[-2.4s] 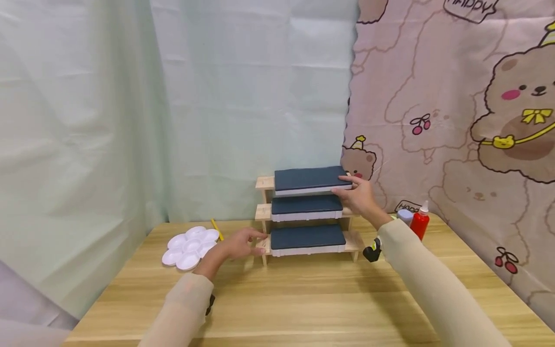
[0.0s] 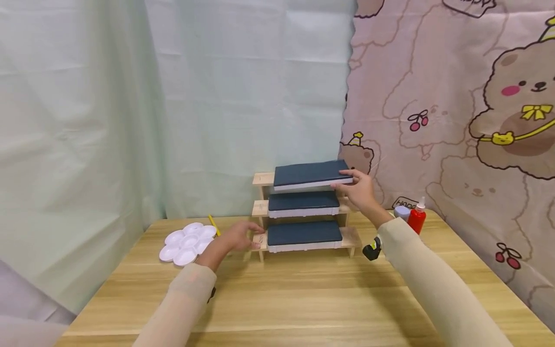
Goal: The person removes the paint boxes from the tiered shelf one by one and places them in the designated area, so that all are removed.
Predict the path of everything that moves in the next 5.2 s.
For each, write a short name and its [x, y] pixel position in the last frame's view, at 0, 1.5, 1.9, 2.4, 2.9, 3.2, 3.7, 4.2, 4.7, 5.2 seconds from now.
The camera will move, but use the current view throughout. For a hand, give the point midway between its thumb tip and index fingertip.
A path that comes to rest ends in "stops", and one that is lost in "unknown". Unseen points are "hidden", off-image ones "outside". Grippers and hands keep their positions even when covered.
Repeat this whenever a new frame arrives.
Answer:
flat paint box with dark blue lid: [312, 174] [324, 178] [330, 181] [335, 185] [341, 192] [344, 196] [350, 204] [353, 211] [353, 217] [359, 225]
right hand: [326, 178] [340, 184] [346, 186] [354, 191] [361, 199] [365, 203] [371, 210] [376, 217] [378, 223] [385, 230]

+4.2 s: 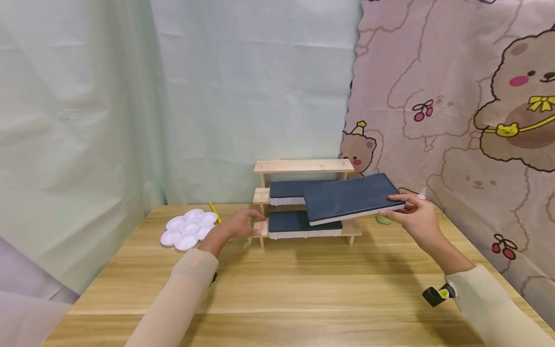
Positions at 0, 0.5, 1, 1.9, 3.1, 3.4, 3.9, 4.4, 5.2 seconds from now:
flat paint box with dark blue lid: [353, 199] [353, 204] [358, 213] [366, 225] [374, 242] [376, 246] [379, 253] [382, 255] [387, 256]
right hand: [375, 205] [377, 211] [384, 218] [391, 232] [401, 247] [402, 251] [405, 256] [408, 258] [414, 260]

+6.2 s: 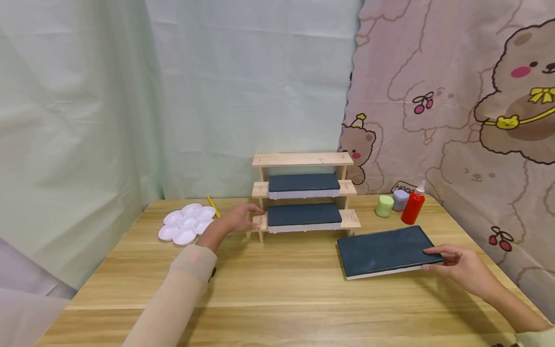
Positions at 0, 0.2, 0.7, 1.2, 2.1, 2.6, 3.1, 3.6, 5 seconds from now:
right hand: [415, 261] [416, 262] [415, 267] [415, 271] [418, 266] [411, 248] [390, 238] [374, 229] [337, 201]

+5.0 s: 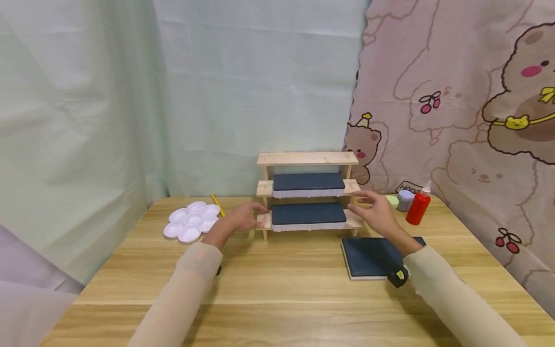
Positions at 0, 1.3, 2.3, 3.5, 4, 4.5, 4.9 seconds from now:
right hand: [342, 201] [322, 185] [318, 187] [318, 188] [318, 188] [320, 186] [322, 185]

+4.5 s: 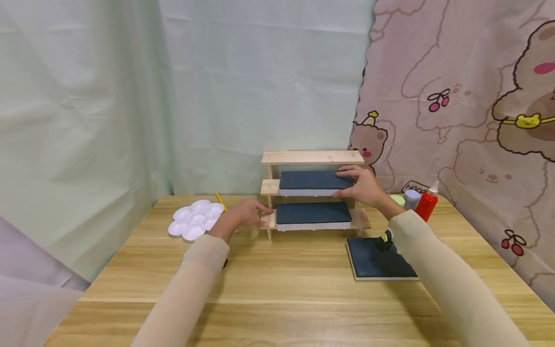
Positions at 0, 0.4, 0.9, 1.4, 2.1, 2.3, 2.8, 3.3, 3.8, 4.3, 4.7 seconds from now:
narrow paint box with dark blue lid: [317, 182] [318, 181] [320, 182] [322, 184] [326, 194] [327, 197] [328, 202] [327, 206] [325, 215] [326, 224] [327, 232]
right hand: [325, 185] [328, 184] [331, 184] [334, 186] [339, 193] [340, 195] [341, 201] [342, 204] [340, 211] [341, 218] [341, 223]

